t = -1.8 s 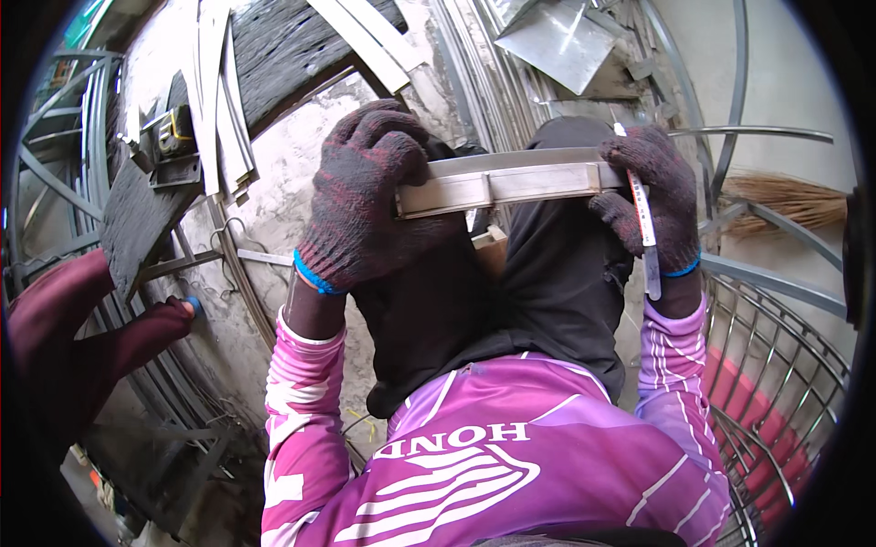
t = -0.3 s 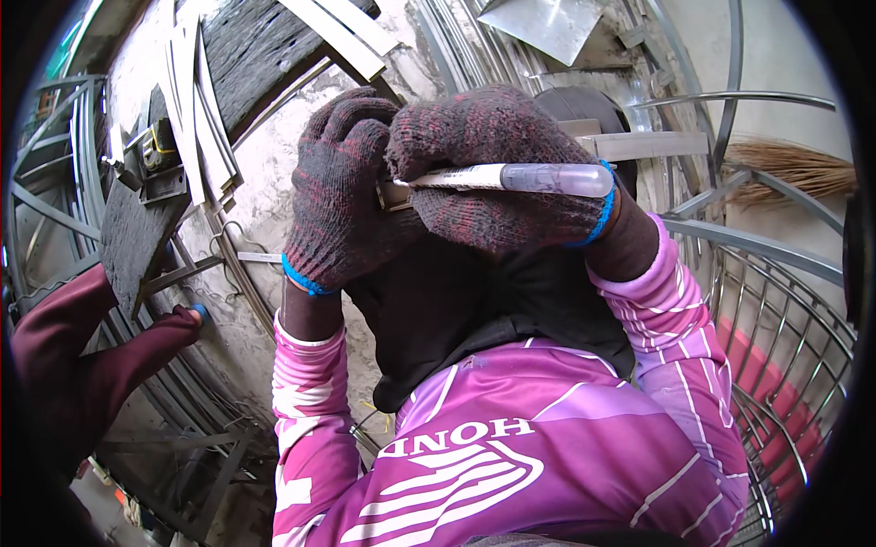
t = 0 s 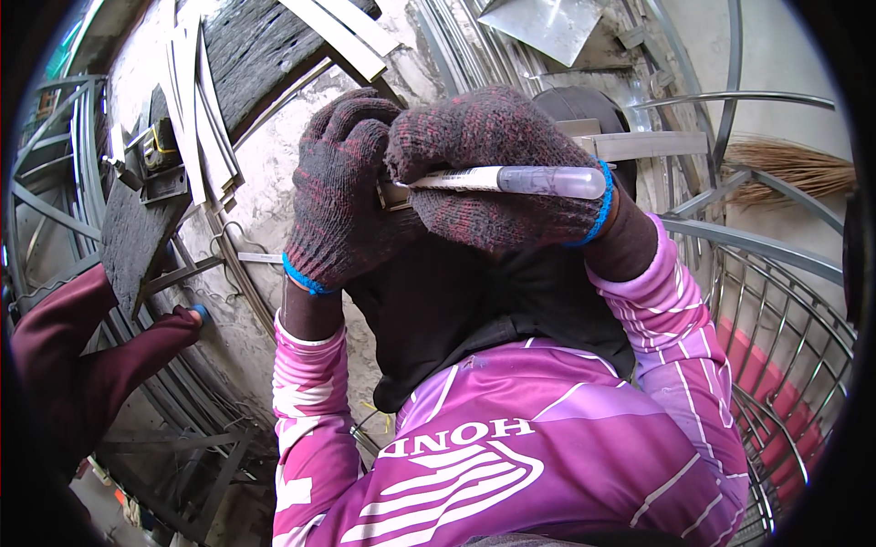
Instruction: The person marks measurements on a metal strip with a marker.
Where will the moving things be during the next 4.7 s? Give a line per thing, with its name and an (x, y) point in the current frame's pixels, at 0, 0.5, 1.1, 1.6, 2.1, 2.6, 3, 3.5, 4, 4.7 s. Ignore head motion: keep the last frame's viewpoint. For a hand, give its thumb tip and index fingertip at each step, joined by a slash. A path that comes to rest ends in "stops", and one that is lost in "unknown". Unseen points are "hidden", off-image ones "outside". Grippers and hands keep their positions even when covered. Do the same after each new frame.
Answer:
white marker with clear cap: (501, 179) (557, 168) (514, 168) (512, 175) (610, 138) (599, 156) (588, 164) (591, 167) (680, 138) (679, 167)
metal template with tabs: (486, 161) (462, 174) (488, 163) (493, 165) (486, 171) (456, 171) (454, 171) (452, 172) (459, 166) (462, 161)
flat metal strip: (561, 150) (568, 151) (566, 152) (572, 155) (496, 174) (531, 158) (538, 156) (538, 158) (524, 160) (517, 160)
left hand: (428, 201)/(404, 129) (438, 197)/(407, 150) (436, 205)/(414, 139) (441, 206)/(418, 135) (441, 202)/(403, 171) (424, 198)/(385, 168) (426, 197)/(386, 168) (416, 198)/(380, 168) (413, 195)/(375, 171) (419, 197)/(369, 176)
right hand: (422, 203)/(396, 167) (457, 185)/(453, 146) (425, 215)/(415, 177) (431, 221)/(420, 181) (509, 178)/(500, 123) (521, 189)/(512, 146) (511, 183)/(516, 156) (513, 189)/(515, 157) (606, 139)/(605, 110) (617, 169)/(620, 145)

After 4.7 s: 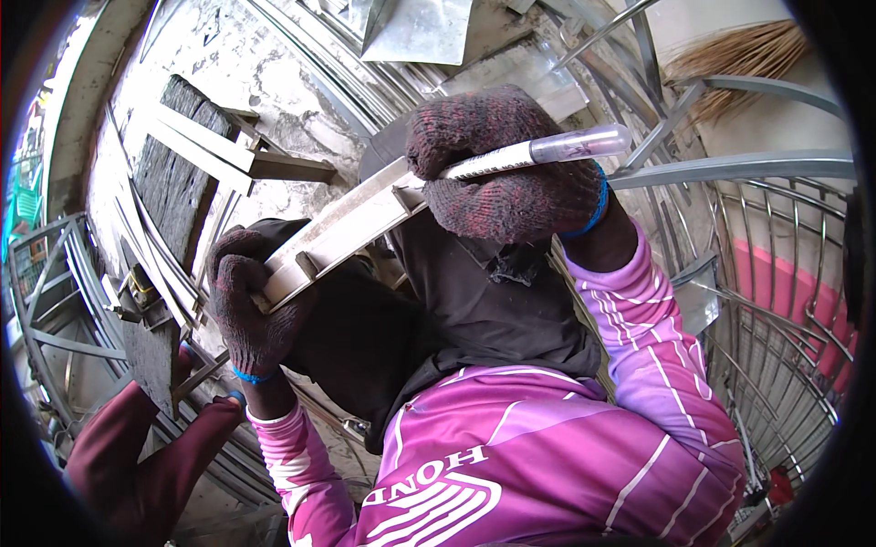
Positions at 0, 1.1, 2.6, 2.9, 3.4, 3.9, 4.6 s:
white marker with clear cap: (520, 155) (583, 102) hidden hidden (432, 131) (619, 141) (555, 174)
metal template with tabs: (335, 235) (344, 238) (345, 238) (316, 265) (316, 265) (316, 265) (325, 257)
flat metal strip: (390, 208) (372, 215) (517, 35) hidden (140, 195) (390, 97) (374, 229)
left hand: (312, 280)/(264, 282) (318, 272)/(269, 276) (287, 272)/(257, 240) (283, 247)/(77, 154) (135, 201)/(155, 161) (244, 295)/(188, 257) (313, 271)/(265, 265)
right hand: (429, 204)/(428, 173) (515, 102)/(518, 87) unknown

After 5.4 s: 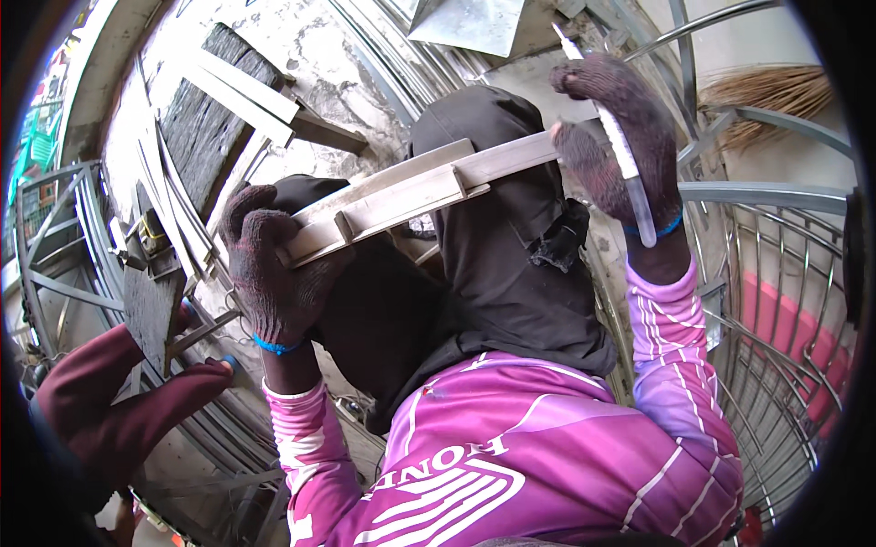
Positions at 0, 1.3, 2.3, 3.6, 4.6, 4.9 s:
white marker with clear cap: (612, 134) (375, 239) (391, 204) (462, 225) (645, 58) (455, 56)
metal template with tabs: (372, 208) (339, 227) (339, 227) (360, 219) (276, 291) (276, 291)
flat metal strip: (424, 191) (404, 203) (390, 213) (438, 190) (452, 33) (219, 154)
left hand: (340, 243)/(287, 226) (350, 242)/(306, 222) (355, 240)/(305, 224) (350, 246)/(296, 230) (314, 210)/(239, 162) (247, 198)/(222, 174)
right hand: (554, 124)/(560, 78) (330, 281)/(312, 252) (340, 243)/(316, 226) (388, 240)/(373, 224) (596, 6)/outside outside

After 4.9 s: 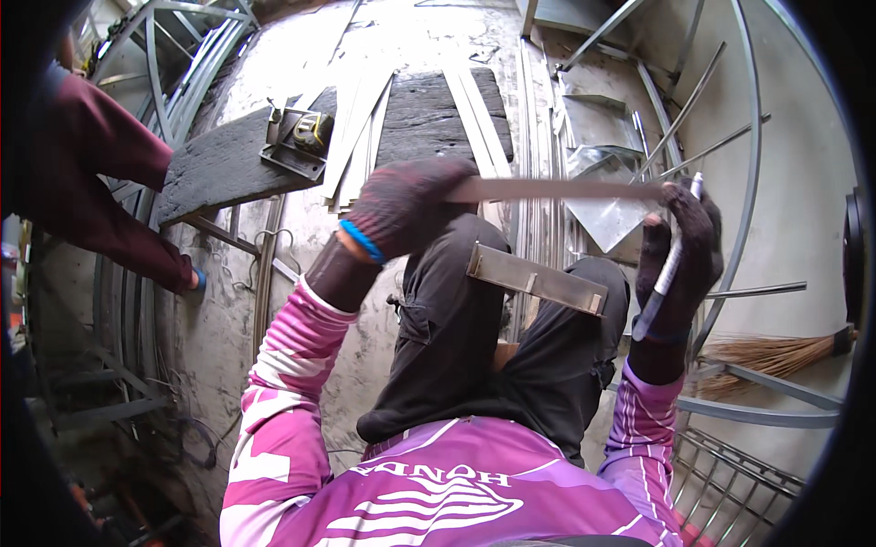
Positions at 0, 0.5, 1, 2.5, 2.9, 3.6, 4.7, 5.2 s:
white marker with clear cap: (671, 260) (613, 297) (606, 299) (603, 299) (615, 290) (685, 311) (653, 336) (672, 345)
metal template with tabs: (537, 280) (535, 280) (534, 280) (535, 281) (536, 280) (514, 274) (538, 288) (526, 284)
flat metal strip: (547, 189) (345, 108) (358, 129) (358, 129) (358, 129) (358, 129) hidden hidden
flat metal strip: (468, 123) (468, 123) (470, 123) (476, 124) (478, 116) (616, 180) (568, 290) (623, 298)
left hand: (462, 205)/(465, 175) (339, 164)/(326, 150) (481, 154)/(452, 121) (476, 166)/(430, 128) (461, 133)/(448, 93) (607, 347)/(632, 331) (499, 297)/(494, 259) (489, 292)/(478, 254)
right hand: (657, 210)/(672, 192) (586, 270)/(589, 255) (579, 270)/(583, 254) (584, 269)/(587, 254) (593, 264)/(600, 243) (664, 276)/(665, 267) (633, 318)/(648, 287) (659, 325)/(668, 302)

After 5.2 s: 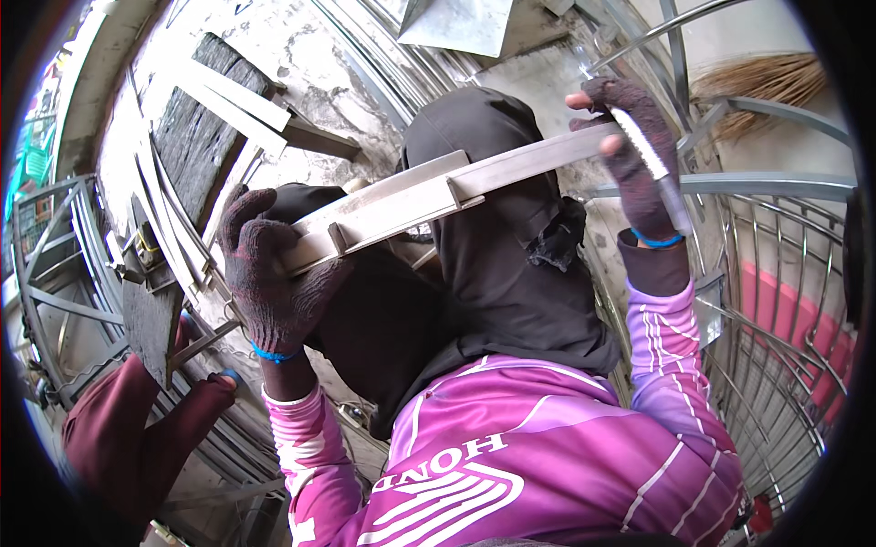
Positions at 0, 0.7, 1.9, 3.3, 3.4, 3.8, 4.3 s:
white marker with clear cap: (643, 148) (529, 194) (367, 223) (437, 152) (451, 161) (458, 177) (454, 182)
metal template with tabs: (370, 215) (380, 199) (367, 213) (375, 209) (372, 213) stops
flat metal strip: (445, 191) (429, 185) (433, 182) (412, 194) (417, 191) (436, 183) (436, 185)
left hand: (346, 252)/(294, 236) (363, 240)/(307, 222) (342, 250)/(302, 226) (350, 248)/(301, 232) stops
right hand: (600, 131)/(597, 83) (494, 192)/(470, 141) (314, 273)/(302, 249) (359, 215)/(352, 183) (371, 221)/(359, 187) (385, 226)/(338, 181) (377, 223)/(352, 196)

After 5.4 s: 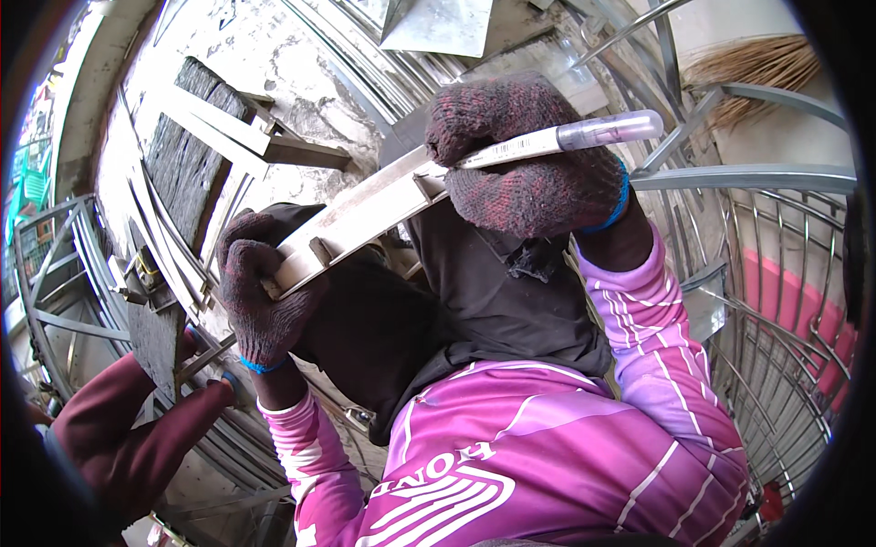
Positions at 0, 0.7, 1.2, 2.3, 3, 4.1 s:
white marker with clear cap: (541, 142) (543, 146) (554, 136) (348, 249) (585, 141) (543, 167)
metal template with tabs: (349, 222) (347, 222) (353, 216) (321, 258) (321, 258) (352, 232)
flat metal strip: (408, 194) (405, 194) (400, 196) (111, 246) (383, 161) (406, 211)
left hand: (322, 272)/(277, 268) (324, 279)/(275, 269) (288, 263)/(271, 232) (165, 209)/(154, 170) (336, 280)/(224, 222) (320, 266)/(273, 261)
right hand: (452, 184)/(450, 155) (454, 193)/(462, 162) (515, 108)/(504, 78) (278, 175)/(204, 141) (537, 113)/(530, 89) (520, 157)/(492, 114)

